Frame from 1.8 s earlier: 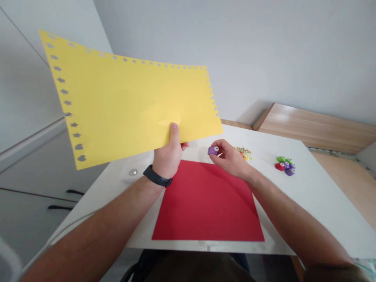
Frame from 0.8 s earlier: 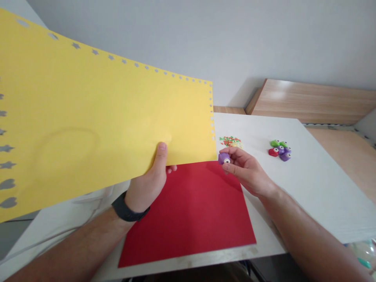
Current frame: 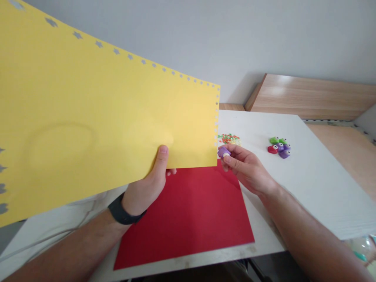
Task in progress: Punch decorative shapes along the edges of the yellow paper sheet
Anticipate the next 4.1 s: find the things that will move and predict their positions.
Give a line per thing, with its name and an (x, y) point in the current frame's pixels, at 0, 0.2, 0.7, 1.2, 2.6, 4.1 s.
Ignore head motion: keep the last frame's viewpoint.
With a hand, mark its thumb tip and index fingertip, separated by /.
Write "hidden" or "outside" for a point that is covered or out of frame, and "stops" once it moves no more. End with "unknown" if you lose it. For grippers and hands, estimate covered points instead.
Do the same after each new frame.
yellow paper sheet with punched edges: (113, 119) (115, 120) (115, 120) (118, 120) (119, 120) (128, 120)
purple craft punch: (223, 153) (223, 154) (222, 155) (222, 156) (220, 158) (218, 158)
left hand: (170, 146)/(172, 169) (171, 149)/(171, 171) (171, 151)/(172, 174) (175, 151)/(173, 174) (174, 154)/(173, 174) (178, 155)/(174, 177)
right hand: (225, 157)/(221, 152) (224, 158)/(219, 152) (223, 158)/(219, 152) (222, 161)/(219, 153) (219, 162)/(217, 155) (216, 163)/(216, 157)

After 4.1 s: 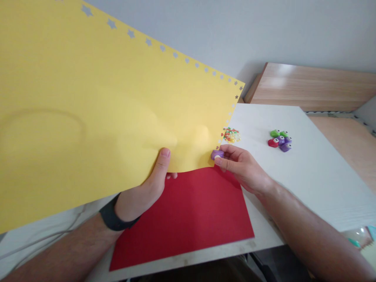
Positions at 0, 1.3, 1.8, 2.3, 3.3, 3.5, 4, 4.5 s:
purple craft punch: (217, 155) (217, 155) (217, 155) (216, 155) (224, 148) (228, 143) (234, 140) (234, 139)
right hand: (216, 160)/(216, 154) (214, 160)/(215, 154) (213, 159)/(215, 155) (213, 158)/(215, 154) (224, 150)/(221, 146) (230, 142)/(227, 141) (239, 129)/(231, 143) (238, 130)/(231, 141)

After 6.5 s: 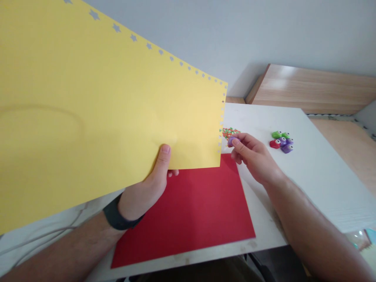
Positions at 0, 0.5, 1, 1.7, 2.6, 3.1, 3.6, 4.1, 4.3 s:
yellow paper sheet with punched edges: (115, 114) (111, 114) (102, 114) (41, 119) (35, 122) (50, 115) (81, 114) (95, 113) (95, 112)
purple craft punch: (232, 142) (244, 139) (260, 141) hidden (265, 142) stops
red craft punch: hidden hidden hidden hidden (174, 133) (218, 146) (223, 153) stops
left hand: (172, 146)/(173, 173) (171, 144)/(172, 168) (163, 139)/(169, 157) (128, 128)/(134, 129) (130, 127)/(142, 128) (145, 131)/(158, 137) (157, 140)/(167, 158) (164, 143)/(169, 166) (165, 143)/(170, 167)
right hand: (233, 139)/(231, 141) (240, 139)/(241, 137) (262, 137)/(263, 139) (244, 139)/(249, 133) (173, 134)/(172, 129) (213, 152)/(214, 142) (228, 155)/(223, 146) (226, 154)/(222, 148) (225, 155)/(220, 149)

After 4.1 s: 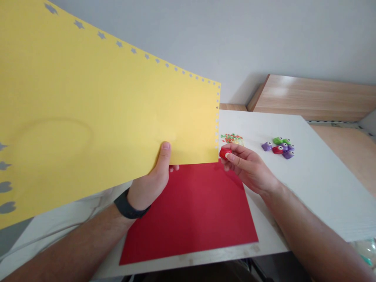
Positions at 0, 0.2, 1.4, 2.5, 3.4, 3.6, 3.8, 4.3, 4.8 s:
yellow paper sheet with punched edges: (116, 116) (117, 115) (124, 116) (127, 116) stops
left hand: (171, 143)/(175, 166) (172, 143)/(175, 166) (177, 148)/(177, 171) (177, 149)/(178, 171) (177, 149)/(178, 171) stops
right hand: (228, 155)/(224, 150) (227, 156)/(222, 151) (219, 163)/(218, 154) (219, 164)/(218, 156) (220, 163)/(218, 156) (220, 163)/(218, 157) (220, 163)/(218, 157) stops

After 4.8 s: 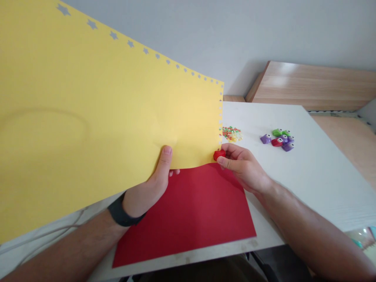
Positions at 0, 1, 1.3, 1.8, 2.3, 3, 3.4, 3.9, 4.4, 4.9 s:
yellow paper sheet with punched edges: (114, 116) (115, 116) (114, 116) (113, 115) (114, 114) (109, 116) stops
left hand: (175, 150)/(176, 168) (176, 151)/(177, 170) (177, 150)/(177, 170) (178, 151)/(178, 170) (177, 150)/(178, 171) (172, 147)/(176, 168) (172, 147)/(175, 168) stops
right hand: (216, 159)/(217, 155) (212, 158)/(215, 155) (211, 157)/(215, 155) (209, 156)/(213, 153) (209, 154)/(213, 151) (217, 156)/(216, 150) (220, 154)/(219, 149) (223, 151)/(220, 148) (226, 152)/(222, 143) (222, 152)/(220, 150)

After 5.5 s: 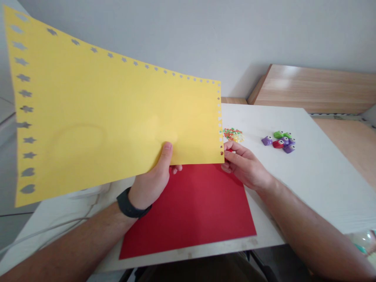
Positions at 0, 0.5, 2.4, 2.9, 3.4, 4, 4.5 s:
yellow paper sheet with punched edges: (122, 116) (123, 117) hidden (117, 117) (114, 116) (111, 115) (108, 115)
red craft punch: (229, 154) (232, 155) (243, 144) (244, 142) (243, 141) (228, 146) (223, 149)
right hand: (224, 152)/(224, 153) (225, 156)/(226, 155) (233, 139)/(232, 140) (235, 139)/(235, 137) (236, 143)/(235, 134) (226, 149)/(225, 140) (226, 150)/(221, 142)

